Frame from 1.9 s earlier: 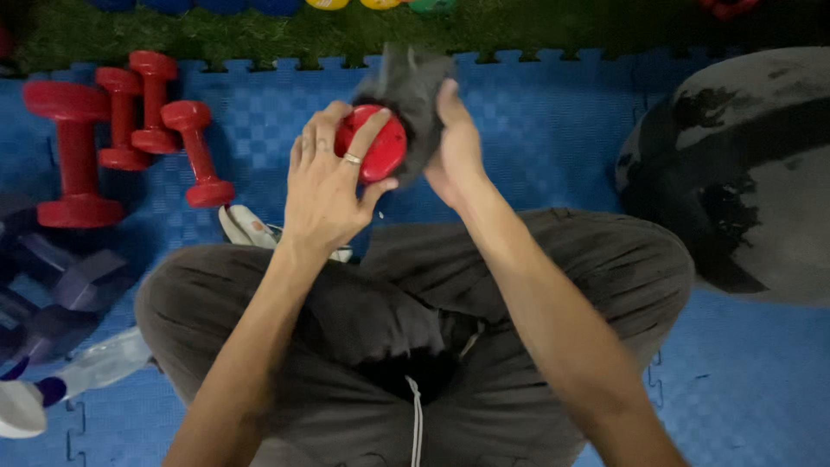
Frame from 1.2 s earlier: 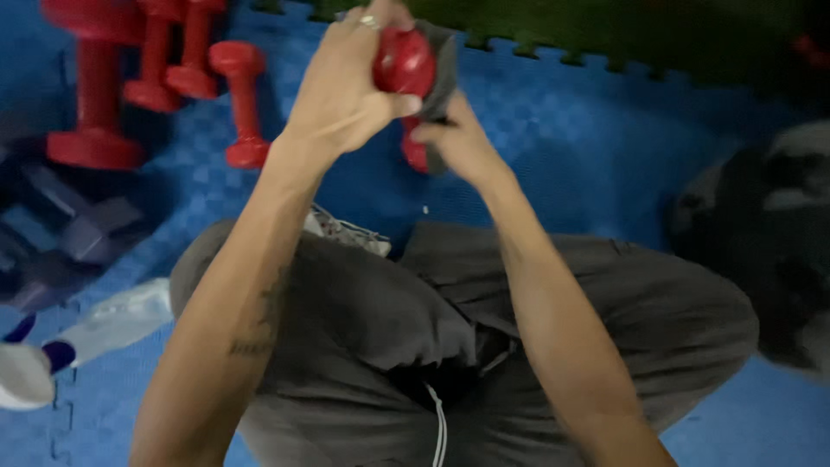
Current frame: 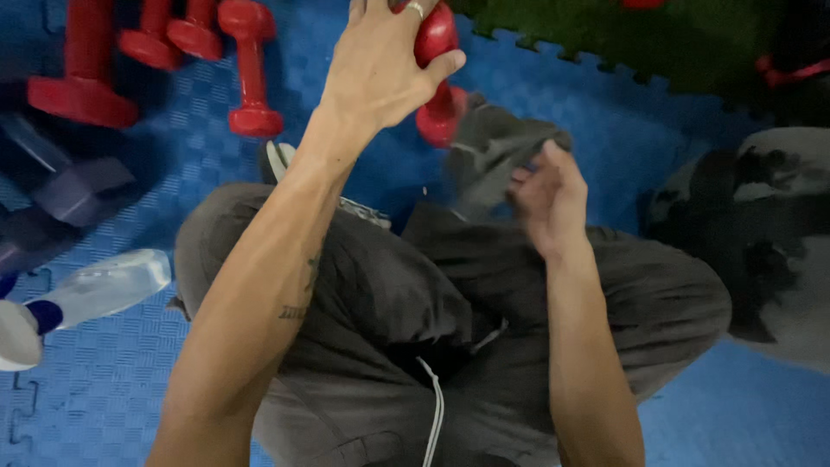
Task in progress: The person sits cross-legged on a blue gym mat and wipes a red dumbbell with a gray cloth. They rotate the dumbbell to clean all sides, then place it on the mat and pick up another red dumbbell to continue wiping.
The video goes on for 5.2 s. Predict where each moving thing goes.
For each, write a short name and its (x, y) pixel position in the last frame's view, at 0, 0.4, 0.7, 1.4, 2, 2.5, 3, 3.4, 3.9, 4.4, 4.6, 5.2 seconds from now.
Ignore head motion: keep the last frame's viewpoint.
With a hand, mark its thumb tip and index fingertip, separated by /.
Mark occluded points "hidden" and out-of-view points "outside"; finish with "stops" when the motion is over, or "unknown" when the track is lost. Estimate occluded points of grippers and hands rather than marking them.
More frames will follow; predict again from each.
red dumbbell: (438, 80) (438, 83) (437, 85) (458, 89) (452, 137) (438, 131) (435, 126) (447, 140) (454, 147) (453, 150) (457, 138) (454, 154)
gray cloth: (495, 158) (580, 141) (642, 136) (489, 97) (452, 152) (556, 141) (451, 168) (513, 124) (440, 167) (524, 151) (447, 194) (476, 181)
left hand: (458, 67)/(438, 2) (461, 69)/(443, 2) (464, 69)/(445, 13) (495, 102)/(476, 33) (492, 121)/(447, 62) (463, 76)/(398, 44) (459, 81)/(393, 49) (479, 113)/(431, 66) (492, 128)/(465, 72) (496, 126)/(455, 71) (500, 116)/(455, 63) (490, 150)/(465, 94)
right hand: (544, 158)/(518, 150) (666, 182)/(643, 144) (696, 194)/(681, 126) (444, 104)/(442, 72) (413, 171)/(417, 136) (512, 185)/(537, 148) (446, 168)/(450, 128) (529, 145)/(529, 125) (448, 171)/(450, 145) (519, 193)/(517, 173) (443, 212)/(461, 191) (481, 189)/(474, 177)

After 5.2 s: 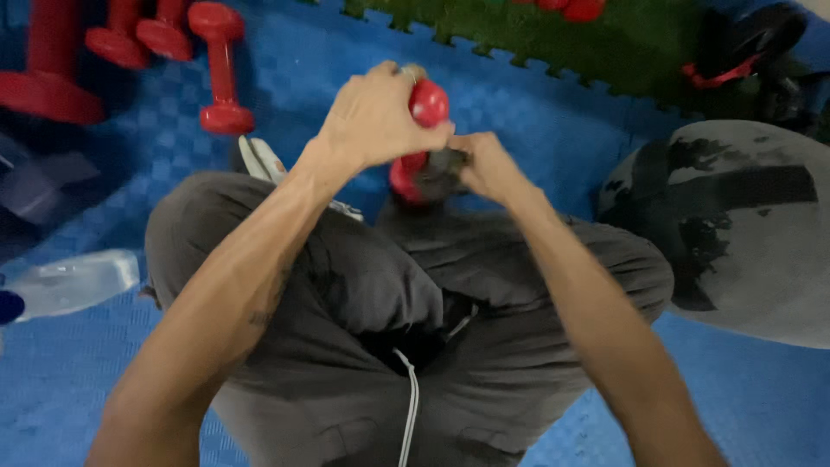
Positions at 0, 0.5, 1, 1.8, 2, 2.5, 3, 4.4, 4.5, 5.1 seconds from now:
red dumbbell: (416, 145) (414, 156) (439, 164) (416, 143) (429, 142) (410, 145) (421, 140) (412, 149) (417, 152) (427, 142)
gray cloth: (441, 175) (423, 187) (470, 124) (454, 89) (473, 74) (423, 119) (481, 100) (428, 107) (435, 98) (551, 95)
left hand: (448, 138)/(423, 90) (447, 167)/(461, 111) (436, 205)/(463, 135) (460, 150)/(451, 138) (469, 165)/(452, 140) (448, 159)/(433, 168) (452, 164)/(438, 151) (443, 146)/(441, 127) (433, 143)/(433, 143) (456, 163)/(450, 131)
right hand: (446, 182)/(439, 171) (424, 204)/(408, 182) (459, 152)/(473, 146) (450, 88)/(459, 66) (484, 47)/(472, 54) (419, 110)/(425, 108) (486, 102)/(475, 85) (435, 107)/(443, 75) (450, 88)/(446, 68) (577, 125)/(554, 94)

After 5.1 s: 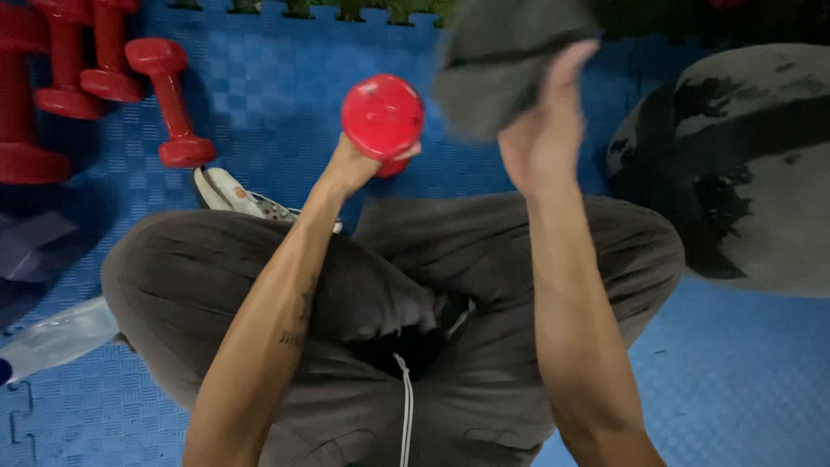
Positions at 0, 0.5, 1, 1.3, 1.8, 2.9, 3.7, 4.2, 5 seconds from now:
red dumbbell: (385, 132) (377, 142) (360, 135) (320, 121) (361, 113) (325, 103) (330, 102) (336, 120) (305, 92)
gray cloth: (506, 58) (361, 70) (473, 104) (361, 119) hidden (364, 135) (376, 138) (402, 119) (454, 90)
left hand: (420, 150)/(409, 116) (355, 143)/(347, 108) (337, 100)/(344, 81) (315, 79)/(305, 68) (393, 104)/(367, 61) (358, 75)/(313, 36) (337, 63)/(297, 37) (337, 91)/(306, 66) (325, 144)/(328, 103)
right hand: (538, 89)/(513, 55) (371, 50)/(386, 97) (543, 108)/(490, 68) (348, 161)/(371, 149) (337, 125)/(340, 97) (342, 162)/(358, 124) (379, 176)/(384, 122) (415, 110)/(421, 113) (456, 103)/(455, 106)

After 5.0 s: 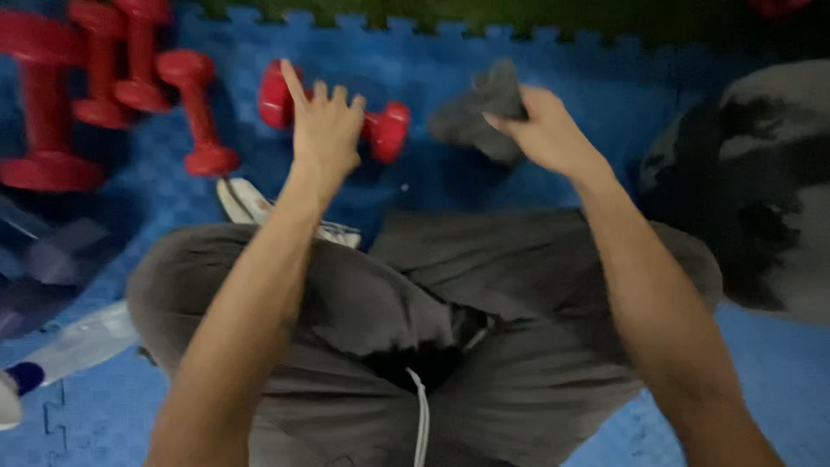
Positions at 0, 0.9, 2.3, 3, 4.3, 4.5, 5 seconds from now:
red dumbbell: (333, 114) (398, 129) (404, 118) (402, 126) (384, 137) (388, 137) (435, 128)
gray cloth: (482, 117) (404, 132) (422, 108) (413, 106) (475, 171) (490, 149) (492, 140)
left hand: (351, 164)/(355, 124) (442, 151)/(442, 149) (427, 148)/(422, 128) (426, 139)/(407, 97) (413, 140)/(392, 111) (391, 113)/(381, 122) (457, 134)/(442, 108)
right hand: (484, 130)/(483, 132) (424, 125)/(407, 98) (433, 128)/(428, 84) (414, 130)/(391, 99) (496, 150)/(477, 131) (511, 121)/(484, 117) (507, 109)/(484, 125)

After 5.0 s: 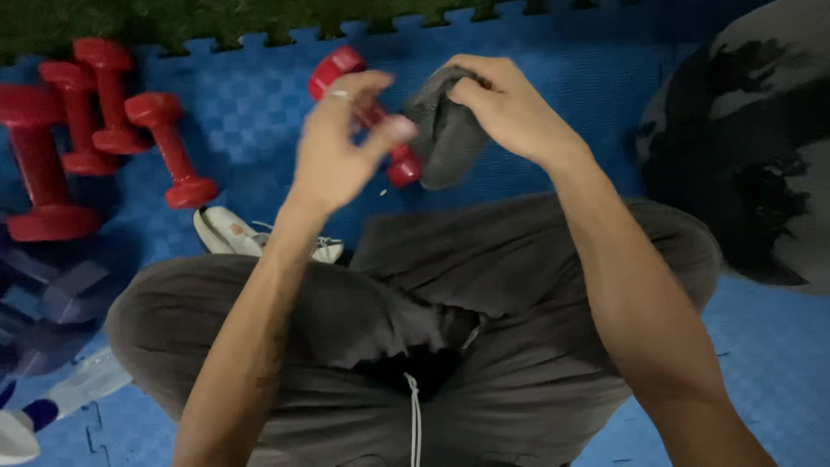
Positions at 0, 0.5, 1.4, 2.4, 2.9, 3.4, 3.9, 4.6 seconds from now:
red dumbbell: (370, 117) (370, 117) (370, 117) (370, 117) (301, 177) (317, 148) (308, 142) (320, 152)
gray cloth: (444, 127) (405, 120) (396, 115) (379, 135) (330, 207) (332, 192) (321, 176) (314, 151)
left hand: (403, 127)/(390, 100) (319, 107)/(322, 89) (415, 156)/(383, 109) (308, 100)/(304, 72) (301, 139)/(284, 112) (338, 99)/(318, 95) (315, 94)/(336, 94) (319, 80)/(322, 79)
right hand: (454, 93)/(433, 112) (486, 80)/(467, 101) (408, 152)/(387, 127) (411, 173)/(397, 122) (340, 253)/(343, 241) (373, 227)/(344, 193) (355, 198)/(327, 184) (341, 176)/(309, 152)

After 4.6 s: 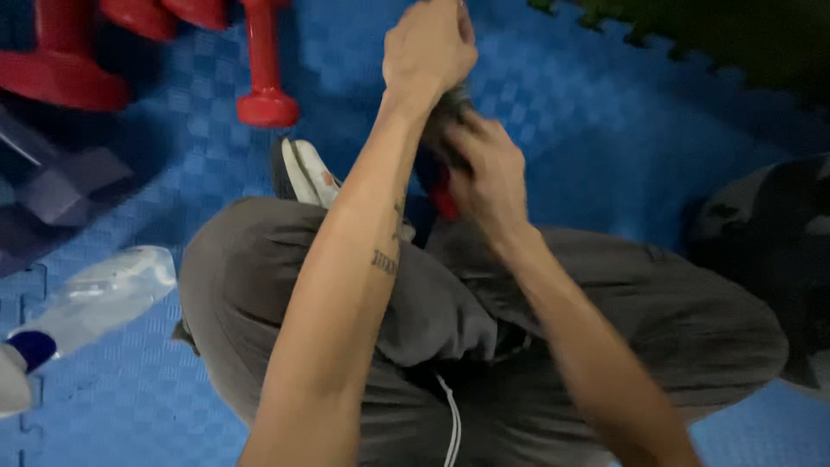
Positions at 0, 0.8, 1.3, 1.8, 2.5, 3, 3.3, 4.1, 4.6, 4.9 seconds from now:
red dumbbell: (438, 123) (444, 140) (457, 135) (475, 157) (612, 182) (605, 186) (636, 204) (642, 164) (817, 199) (772, 219)
gray cloth: (447, 123) (510, 175) (520, 156) (755, 123) (659, 108) (612, 137) (757, 127) (656, 178) (702, 127) (626, 136)
left hand: (465, 41)/(470, 41) (474, 36)/(483, 4) (470, 31)/(472, 29) (402, 90)/(401, 111) (541, 181)/(544, 138) (539, 205)/(553, 189) (548, 206)/(576, 191) (571, 174)/(573, 127) (600, 184)/(597, 93) (645, 190)/(671, 106)
right hand: (461, 160)/(445, 123) (543, 188)/(528, 184) (536, 166)/(527, 156) (798, 145)/(790, 117) (636, 168)/(631, 131) (637, 108)/(612, 112) (824, 140)/(754, 139) (647, 202)/(669, 152) (768, 116)/(699, 125) (696, 119)/(620, 105)

